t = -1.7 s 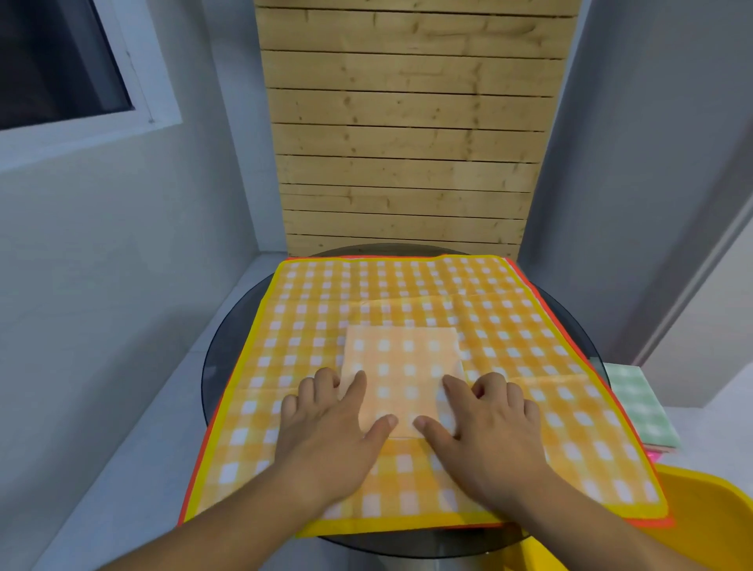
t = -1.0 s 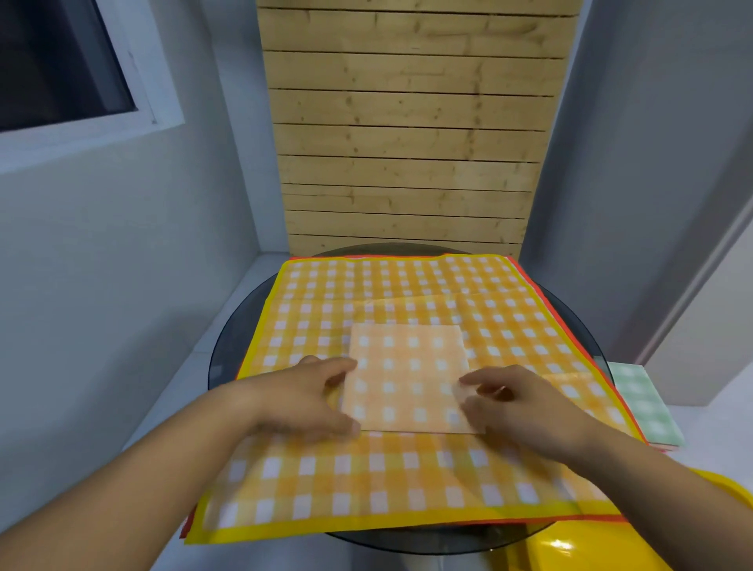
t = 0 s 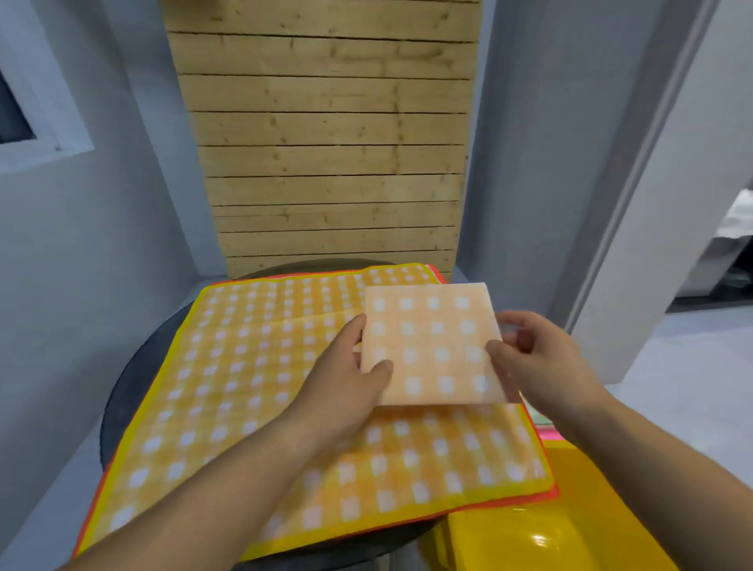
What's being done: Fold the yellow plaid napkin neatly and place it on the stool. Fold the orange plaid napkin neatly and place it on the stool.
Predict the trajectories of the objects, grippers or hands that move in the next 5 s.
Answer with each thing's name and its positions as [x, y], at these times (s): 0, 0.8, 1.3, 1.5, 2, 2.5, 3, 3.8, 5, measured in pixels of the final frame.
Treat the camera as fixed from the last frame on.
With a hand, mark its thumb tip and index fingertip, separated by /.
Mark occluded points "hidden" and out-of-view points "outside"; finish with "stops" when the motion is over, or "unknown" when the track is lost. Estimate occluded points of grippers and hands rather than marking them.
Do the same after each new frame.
small folded pale orange plaid napkin: [432, 344] [607, 391] [542, 374] [538, 380] stops
yellow plaid napkin with yellow border: [313, 371] [313, 371] [313, 371] [313, 371] [313, 371] [313, 371] [313, 371] [313, 371] [314, 340]
left hand: [384, 362]/[390, 320] [596, 408]/[555, 369] [527, 382]/[504, 362] [534, 387]/[507, 368] [528, 390]/[491, 366] [606, 398]/[561, 368] [459, 389]/[463, 377] [293, 565]/[290, 515] [267, 371]/[253, 377]
right hand: [495, 343]/[492, 321] [658, 392]/[639, 380] [575, 371]/[563, 363] [566, 382]/[558, 372] [560, 386]/[562, 372] [640, 368]/[641, 355] [508, 362]/[499, 368] [326, 555]/[335, 523] [338, 367]/[350, 367]

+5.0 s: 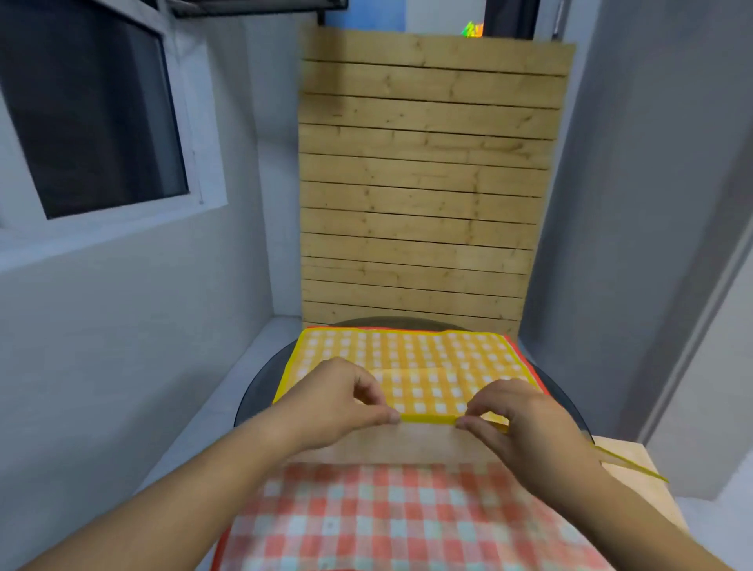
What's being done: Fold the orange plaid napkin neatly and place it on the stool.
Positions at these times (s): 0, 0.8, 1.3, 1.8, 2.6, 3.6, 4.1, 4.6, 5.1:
left hand: [401, 417]/[388, 420] [381, 369]/[370, 367] [381, 364]/[375, 370] [382, 363]/[378, 361] [401, 412]/[383, 385] [408, 415]/[404, 388] [428, 433]/[406, 388] [413, 440]/[407, 431] [415, 447]/[415, 447]
right hand: [457, 424]/[467, 426] [445, 363]/[454, 376] [442, 364]/[449, 373] [440, 365]/[449, 373] [412, 422]/[423, 390] [421, 422]/[432, 393] [483, 418]/[501, 393] [446, 438]/[445, 435] [460, 448]/[456, 454]

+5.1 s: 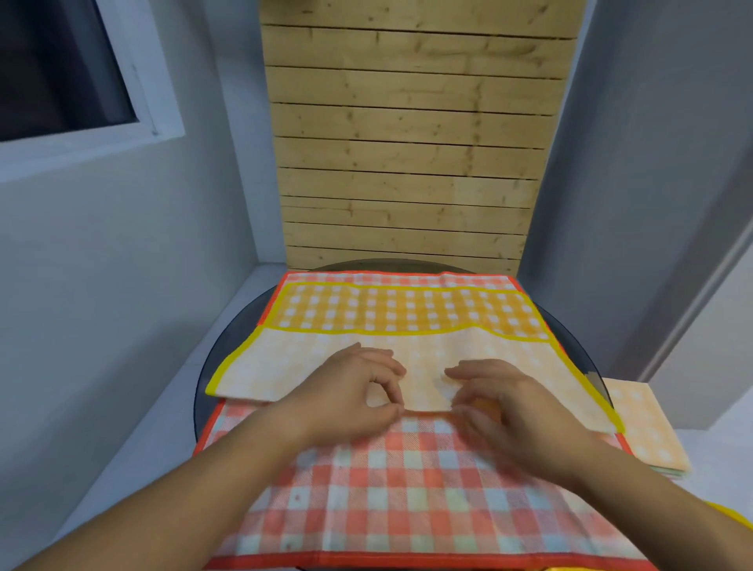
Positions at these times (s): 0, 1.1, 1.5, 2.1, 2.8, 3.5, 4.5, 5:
yellow plaid napkin with yellow border: [408, 344] [424, 388] [425, 389] [417, 385] [415, 377] stops
left hand: [404, 407]/[404, 406] [413, 435]/[416, 379] [414, 436]/[416, 378] [408, 420]/[406, 369] [402, 404]/[398, 358] [277, 444]/[289, 391] [429, 420]/[421, 374] [427, 415]/[421, 372]
right hand: [458, 407]/[452, 413] [450, 417]/[453, 372] [439, 427]/[446, 375] [415, 461]/[428, 388] [418, 456]/[427, 390] [421, 458]/[426, 389] [500, 447]/[510, 382] [547, 428]/[543, 384]

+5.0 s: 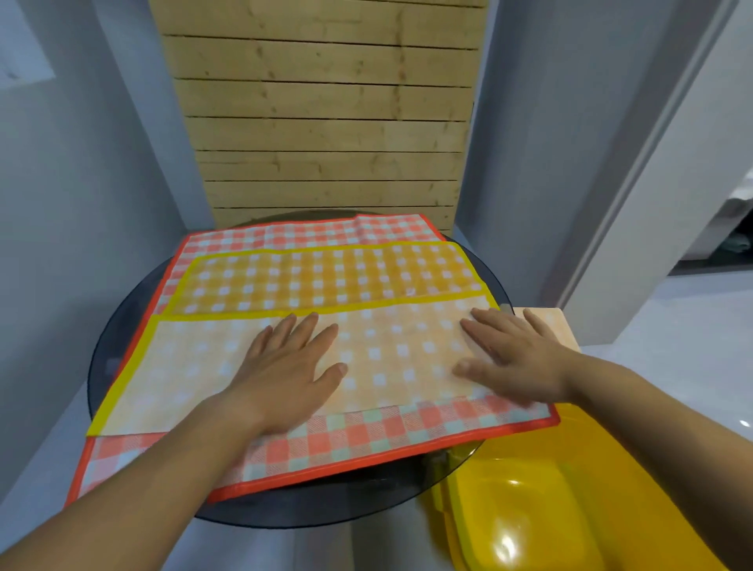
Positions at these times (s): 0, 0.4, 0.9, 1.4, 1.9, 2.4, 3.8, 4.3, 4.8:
yellow plaid napkin with yellow border: [329, 320] [319, 324] [326, 323] [323, 339] [335, 352] [334, 356] stops
left hand: [342, 358]/[338, 318] [334, 342]/[332, 321] [335, 341]/[334, 319] [331, 338]/[326, 321] [348, 398]/[347, 335] [343, 404]/[345, 343] [304, 342]/[281, 305] [230, 329]/[187, 300] [345, 335]/[335, 299]
right hand: [454, 355]/[457, 317] [371, 252]/[379, 242] [371, 225]/[374, 232] [390, 275]/[394, 284] [383, 376]/[383, 378] [395, 394]/[394, 395] [344, 342]/[343, 305] [344, 343]/[344, 306] [349, 341]/[350, 305]

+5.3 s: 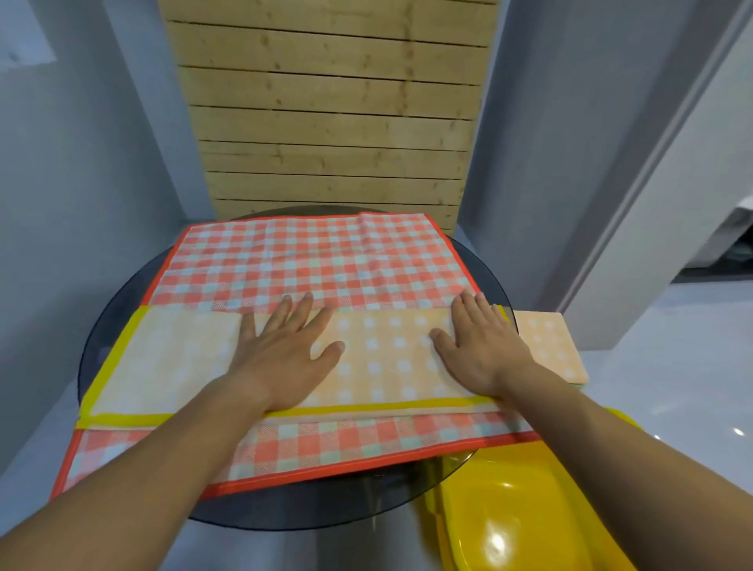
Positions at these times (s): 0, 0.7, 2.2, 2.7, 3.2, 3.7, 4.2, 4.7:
yellow plaid napkin with yellow border: [324, 359] [324, 359] [324, 359] [327, 359] [313, 326] [310, 341] [307, 347] [305, 352]
left hand: [340, 339]/[331, 297] [274, 312]/[273, 303] [230, 331]/[188, 301] [242, 325]/[243, 322] [249, 338]/[231, 339] [287, 428]/[289, 371] [286, 550]/[305, 430] [287, 552]/[293, 471]
right hand: [432, 325]/[455, 292] [335, 375]/[343, 329] [310, 344]/[310, 306] [311, 344]/[307, 309] [325, 362]/[320, 363] [355, 440]/[349, 404] outside/[364, 489] [350, 566]/[365, 517]

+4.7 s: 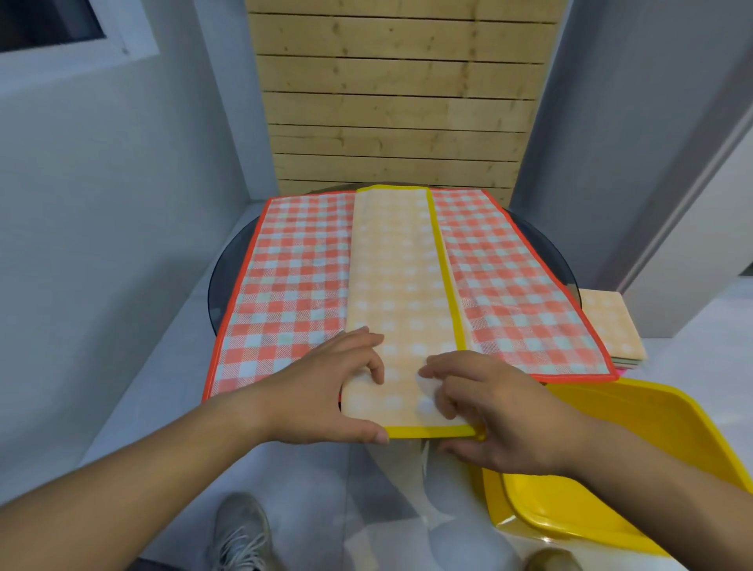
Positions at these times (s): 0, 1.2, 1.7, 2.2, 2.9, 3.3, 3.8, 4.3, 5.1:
yellow plaid napkin with yellow border: [400, 288] [404, 261] [403, 249] [403, 250] [404, 251] [404, 251] [404, 251] [404, 251] [395, 257]
left hand: [388, 438]/[387, 383] [358, 286]/[372, 276] [369, 279]/[349, 265] [390, 303]/[365, 284] [375, 304]/[367, 282] [361, 312]/[366, 290] [368, 316]/[372, 287] [374, 320]/[373, 310] [370, 321]/[363, 290]
right hand: [439, 451]/[450, 418] [441, 300]/[429, 284] [444, 287]/[448, 280] [417, 295]/[438, 292] [424, 306]/[441, 290] [455, 317]/[440, 301] [451, 319]/[444, 304] [437, 328]/[439, 319] [451, 289]/[443, 294]

